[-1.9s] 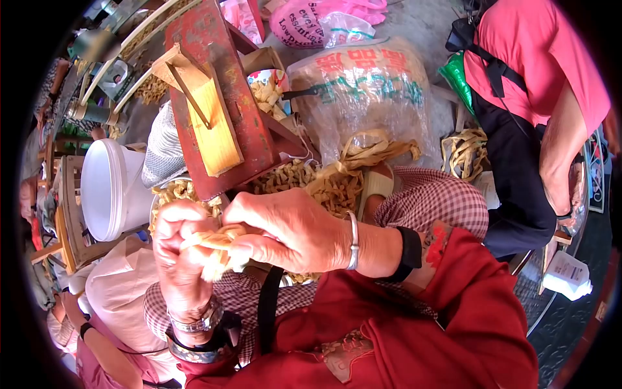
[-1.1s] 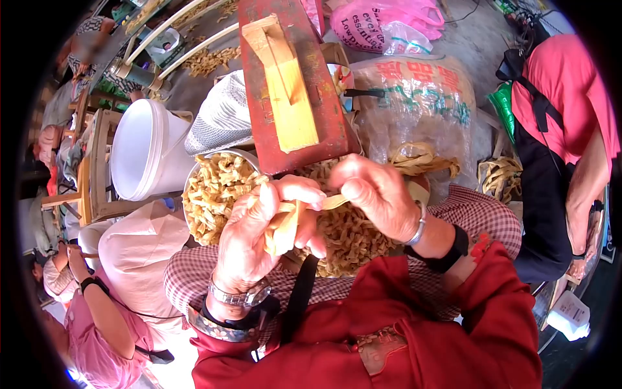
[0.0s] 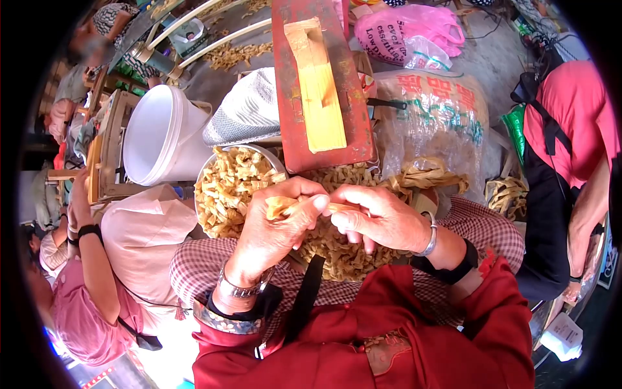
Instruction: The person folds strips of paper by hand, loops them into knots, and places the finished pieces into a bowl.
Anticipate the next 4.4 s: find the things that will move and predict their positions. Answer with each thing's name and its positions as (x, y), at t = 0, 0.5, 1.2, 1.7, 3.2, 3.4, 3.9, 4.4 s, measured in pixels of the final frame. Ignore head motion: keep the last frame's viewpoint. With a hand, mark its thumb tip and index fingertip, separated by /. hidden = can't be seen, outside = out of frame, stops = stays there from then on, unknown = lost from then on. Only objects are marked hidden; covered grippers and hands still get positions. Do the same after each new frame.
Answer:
long tan paper strip: (316, 206) (321, 101) (307, 222) (380, 180) (352, 220) (339, 225) (327, 186) (320, 194)
left hand: (322, 196)/(325, 200) (269, 95)/(281, 93) (321, 217)/(308, 218) (339, 210)/(337, 216) (310, 200)/(343, 188) (307, 185)/(363, 202) (290, 169)/(317, 173) (272, 173)/(284, 178)
right hand: (335, 217)/(334, 218) (358, 103)/(377, 116) (313, 234)/(323, 226) (344, 222)/(352, 215) (372, 176)/(356, 158) (396, 178)/(361, 175) (354, 200)/(360, 203) (359, 206)/(364, 212)

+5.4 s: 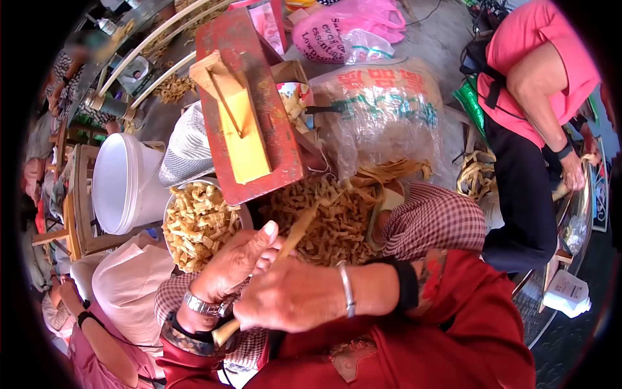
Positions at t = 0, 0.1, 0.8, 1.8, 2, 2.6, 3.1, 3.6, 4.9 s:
long tan paper strip: (294, 238) (301, 245) (247, 221) (255, 233) (267, 245) (263, 219) (257, 231) (240, 199) (275, 160)
left hand: (278, 230)/(279, 252) (283, 225)/(298, 246) (251, 229)/(240, 222) (267, 235)/(271, 190) (220, 214)/(283, 216) (227, 199)/(252, 204) (235, 207)/(263, 218) (183, 197)/(196, 194) (213, 200)/(240, 217)
right hand: (251, 319)/(259, 312) (257, 337)/(261, 327) (258, 214)/(262, 228) (269, 212)/(262, 194) (282, 206)/(266, 186) (294, 207)/(299, 199) (276, 232)/(278, 221) (292, 197)/(307, 199) (283, 175)/(278, 182)

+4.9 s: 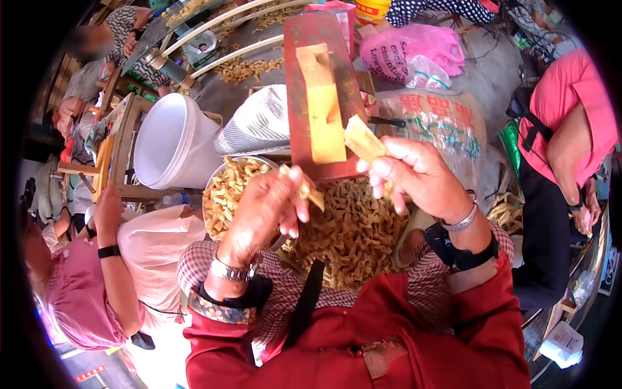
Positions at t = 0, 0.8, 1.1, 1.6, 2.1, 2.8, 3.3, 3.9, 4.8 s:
long tan paper strip: (367, 146) (349, 234) (337, 229) (330, 239) (336, 235) (346, 220) (325, 211) (322, 195) (339, 135)
left hand: (296, 167)/(310, 192) (349, 231)/(355, 230) (337, 222)/(332, 216) (317, 231)/(326, 200) (364, 239)/(356, 189) (285, 193)/(331, 206) (313, 204)/(321, 196) (273, 188)/(281, 180) (308, 145)/(305, 160)
right hand: (376, 159)/(362, 166) (358, 211)/(355, 208) (336, 207)/(327, 207) (339, 236)/(342, 227) (349, 217)/(338, 216) (386, 203)/(383, 209) (342, 220)/(340, 215) (361, 204)/(368, 217) (349, 145)/(360, 148)

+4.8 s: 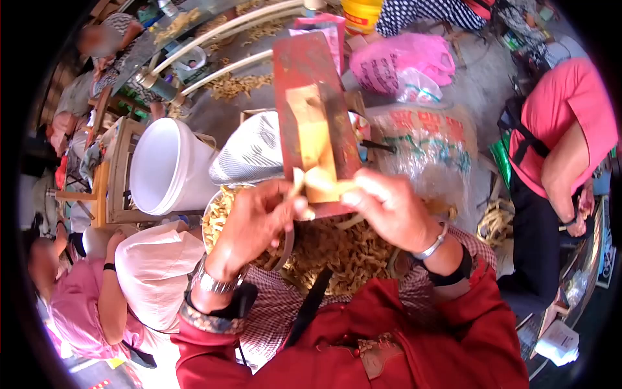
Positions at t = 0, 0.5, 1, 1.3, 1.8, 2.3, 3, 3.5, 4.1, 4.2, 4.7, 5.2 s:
long tan paper strip: (332, 185) (324, 280) (324, 255) (315, 256) (334, 255) (336, 242) (313, 243) (317, 153) (292, 258) (345, 257) (335, 246) (314, 257)
left hand: (304, 196)/(302, 206) (333, 229)/(338, 245) (327, 251)/(319, 246) (317, 259)/(308, 244) (348, 256)/(349, 221) (275, 227)/(316, 233) (322, 236)/(321, 235) (282, 142)/(286, 149) (310, 239)/(300, 238) (326, 247)/(325, 272) (326, 258)/(329, 250) (318, 259)/(306, 243)
right hand: (342, 198)/(353, 197) (309, 337)/(319, 326) (336, 236)/(326, 245) (327, 265)/(335, 256) (338, 237)/(335, 226) (379, 214)/(380, 225) (332, 251)/(335, 253) (352, 154)/(364, 163) (311, 261)/(318, 252) (291, 312)/(300, 304) (341, 228)/(335, 233) (325, 259)/(324, 240)

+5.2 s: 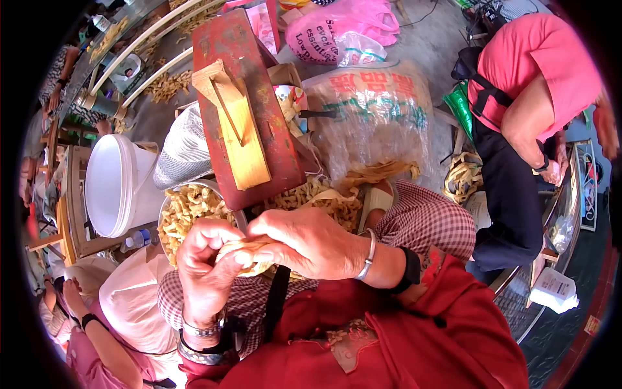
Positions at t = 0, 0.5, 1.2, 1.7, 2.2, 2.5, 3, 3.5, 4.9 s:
long tan paper strip: (247, 253) (253, 259) (269, 246) (251, 238) (250, 240) (256, 229) (226, 155) (262, 149) (266, 248)
left hand: (250, 255)/(235, 238) (270, 263)/(252, 212) (207, 238)/(255, 246) (269, 235)/(266, 224) (210, 232)/(204, 227) (234, 226)/(226, 221) (182, 156)/(183, 156) (212, 167)/(213, 174) (256, 253)/(244, 236)
right hand: (258, 253)/(255, 231) (267, 246)/(263, 228) (297, 239)/(303, 222) (280, 245)/(280, 238) (288, 238)/(293, 241) (280, 234)/(287, 234) (268, 145)/(288, 148) (279, 153)/(290, 163) (262, 265)/(266, 229)

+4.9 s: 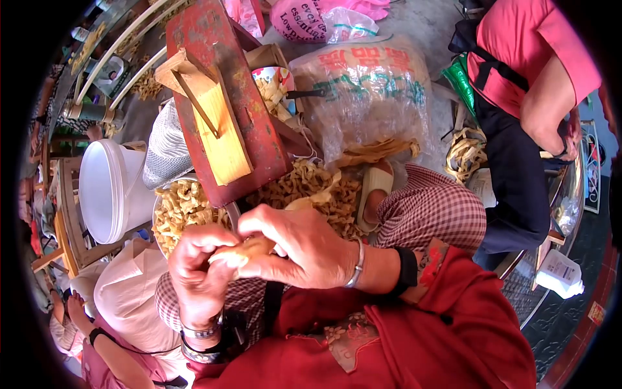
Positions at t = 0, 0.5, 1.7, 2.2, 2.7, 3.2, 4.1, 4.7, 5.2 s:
long tan paper strip: (248, 251) (249, 257) (212, 237) (213, 112) (231, 158) (264, 276) (246, 247) (254, 239) (258, 245)
left hand: (237, 257)/(224, 239) (258, 264)/(255, 214) (162, 230)/(163, 227) (178, 114)/(179, 118) (177, 191)/(183, 194) (267, 215)/(291, 227) (244, 248)/(230, 235) (243, 241)/(257, 205) (208, 236)/(259, 239)
right hand: (244, 270)/(245, 231) (252, 251)/(254, 228) (258, 240)/(277, 234) (253, 101)/(269, 104) (251, 174)/(261, 171) (260, 365)/(265, 349) (253, 259)/(261, 236) (261, 233)/(262, 199) (294, 212)/(305, 217)

